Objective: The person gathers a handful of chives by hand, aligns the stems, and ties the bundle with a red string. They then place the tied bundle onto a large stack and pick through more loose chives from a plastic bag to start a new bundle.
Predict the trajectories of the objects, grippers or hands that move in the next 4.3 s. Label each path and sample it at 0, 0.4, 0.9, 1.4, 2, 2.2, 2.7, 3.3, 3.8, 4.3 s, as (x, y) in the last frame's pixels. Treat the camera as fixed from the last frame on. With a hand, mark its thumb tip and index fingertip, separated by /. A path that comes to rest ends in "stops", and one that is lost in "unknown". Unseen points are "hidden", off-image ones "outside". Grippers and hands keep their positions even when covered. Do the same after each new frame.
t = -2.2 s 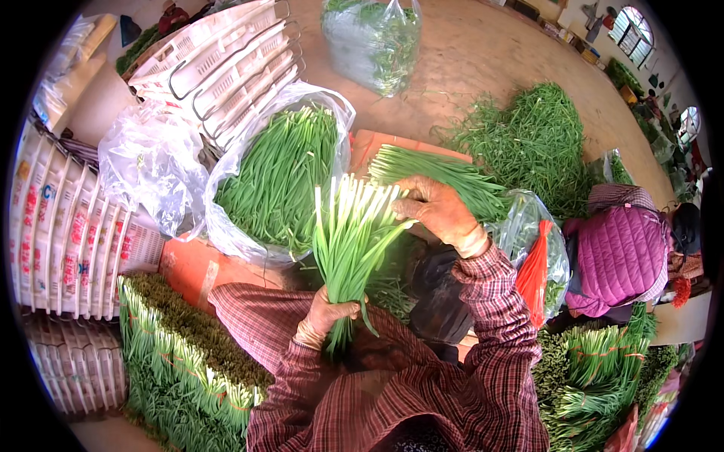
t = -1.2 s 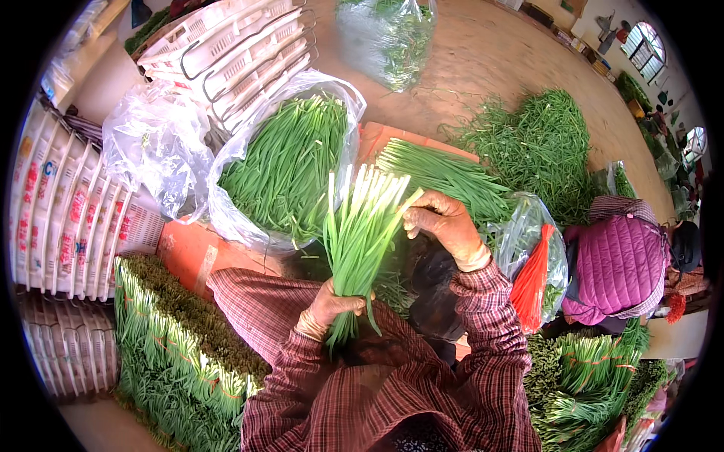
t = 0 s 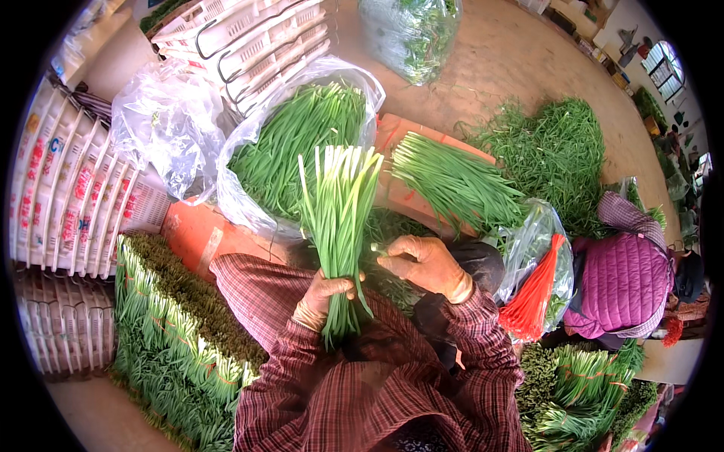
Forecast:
bunch of green chives: (338, 232) (373, 217) (391, 225) (368, 249) (366, 252) (364, 240) (371, 260) (370, 277) (379, 287) (379, 286)
left hand: (349, 283)/(356, 263) (374, 271)/(366, 248) (379, 281)/(353, 238) (360, 229)/(359, 208) (368, 233)/(362, 211) (375, 219)/(367, 197) (370, 237)/(380, 207) (376, 265)/(394, 233) (383, 282)/(405, 257) (392, 284)/(411, 241)
right hand: (384, 264)/(387, 257) (378, 258)/(376, 223) (378, 244)/(378, 224) (367, 265)/(360, 243) (383, 264)/(368, 228) (362, 248)/(357, 213) (374, 255)/(357, 232) (407, 266)/(406, 238) (407, 245)/(407, 235) (458, 207)/(463, 194)

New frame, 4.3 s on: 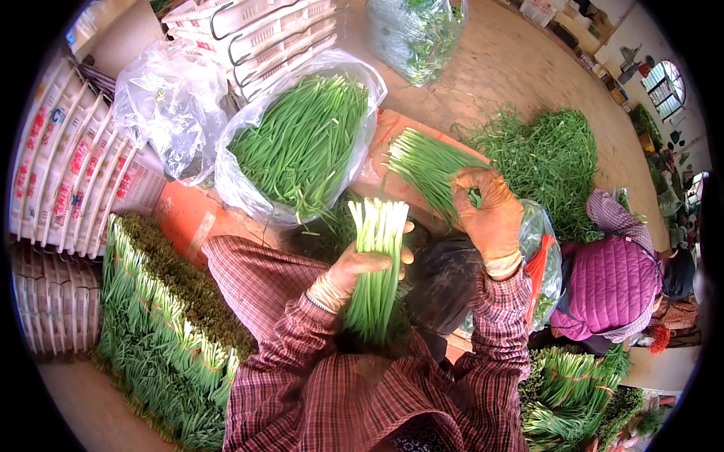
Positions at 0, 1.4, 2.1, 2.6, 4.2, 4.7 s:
bunch of green chives: (374, 269) (387, 264) (389, 282) (395, 265) (361, 291) (321, 195)
left hand: (388, 265)/(407, 226) (405, 254)/(416, 228) (405, 260)/(411, 227) (409, 260)/(425, 237) (353, 270)/(357, 233) (319, 175)/(304, 144)
right hand: (454, 194)/(460, 181) (422, 224)/(420, 211) (395, 239)/(398, 229) (410, 192)/(405, 182) (307, 233)/(305, 219) (327, 229)/(339, 155)

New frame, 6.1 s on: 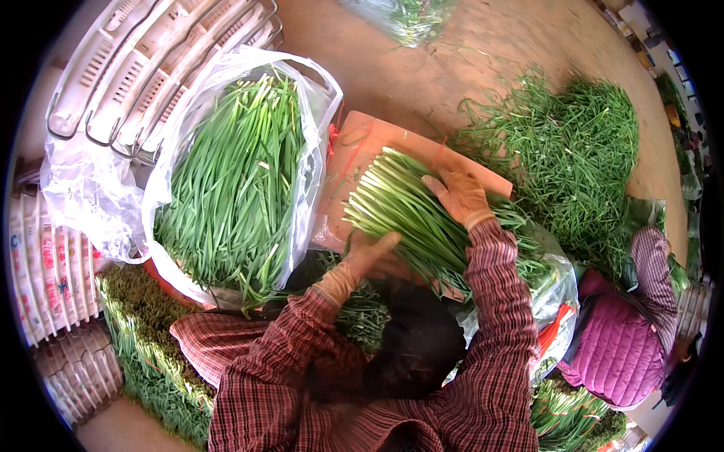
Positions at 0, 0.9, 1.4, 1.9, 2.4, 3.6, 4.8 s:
left hand: (399, 235)/(389, 231) (361, 265)/(354, 259) (374, 240)/(359, 237) (337, 276)/(331, 276) (380, 255)/(376, 254) (350, 252)/(347, 255) (350, 278)/(342, 274)
right hand: (426, 182)/(435, 167) (407, 232)/(430, 184) (407, 230)/(428, 187) (407, 230)/(429, 186) (406, 232)/(429, 184) (410, 225)/(433, 175) (408, 223)/(431, 177)

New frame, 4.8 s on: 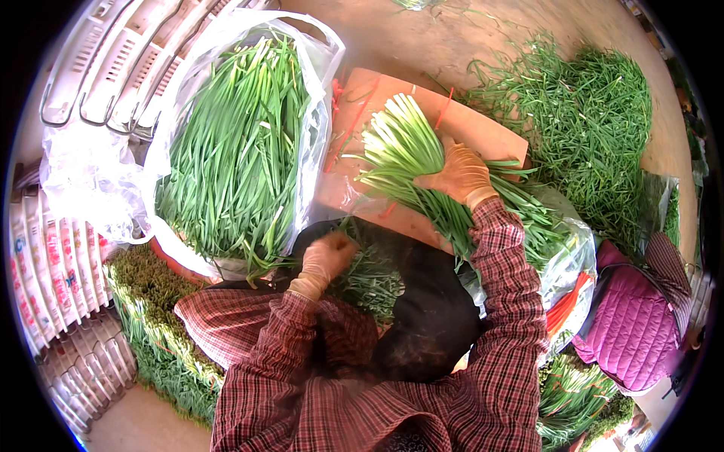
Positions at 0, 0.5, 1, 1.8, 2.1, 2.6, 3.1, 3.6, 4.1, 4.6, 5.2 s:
left hand: (361, 242)/(352, 238) (363, 166)/(358, 150) (294, 258)/(292, 252) (395, 177)/(387, 173) (387, 165)/(370, 155) (380, 160)/(371, 152) (381, 168)/(369, 155) (382, 159)/(376, 158) (252, 189)/(250, 195) (317, 257)/(314, 233) (399, 203)/(397, 208)

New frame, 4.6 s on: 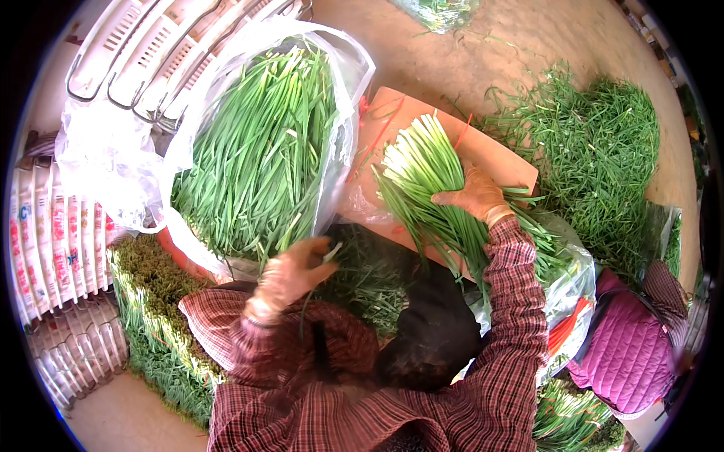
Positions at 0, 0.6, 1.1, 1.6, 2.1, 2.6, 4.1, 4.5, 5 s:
left hand: (329, 266)/(328, 242) (413, 221)/(410, 226) (423, 206)/(421, 210) (412, 217)/(413, 206) (418, 226)/(409, 217) (434, 206)/(426, 189) (369, 143)/(372, 144) (311, 214)/(309, 205) (397, 228)/(374, 217)
right hand: (439, 199)/(459, 165) (438, 199)/(466, 148) (440, 202)/(447, 159) (419, 227)/(420, 184) (433, 205)/(446, 159) (441, 174)/(460, 149) (420, 215)/(454, 159) (428, 213)/(457, 155) (428, 213)/(459, 154)

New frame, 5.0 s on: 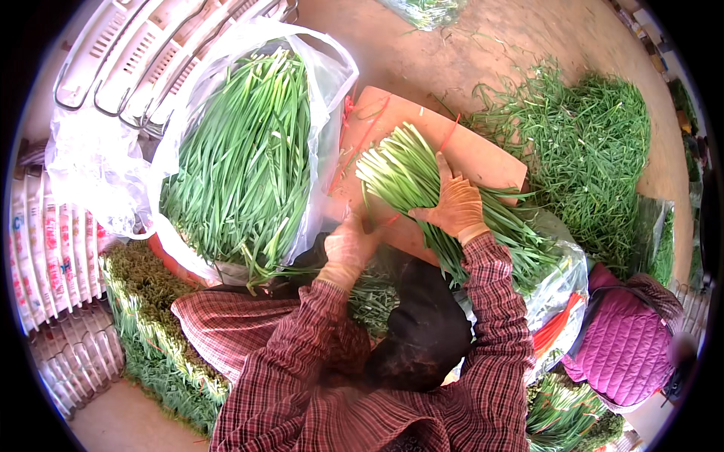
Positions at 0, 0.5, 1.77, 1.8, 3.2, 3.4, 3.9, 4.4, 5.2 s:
left hand: (384, 228)/(361, 217) (357, 230)/(356, 235) (384, 229)/(378, 220) (383, 226)/(377, 217) (383, 250)/(376, 235) (383, 226)/(380, 210) (403, 211)/(397, 209) (407, 216)/(400, 210) (397, 236)/(393, 216)
right hand: (415, 212)/(445, 152) (417, 209)/(446, 150) (415, 208)/(445, 152) (415, 207)/(444, 151) (414, 208)/(447, 153) (410, 208)/(441, 151) (421, 199)/(441, 157) (443, 151)/(447, 156) (441, 159)/(444, 157)

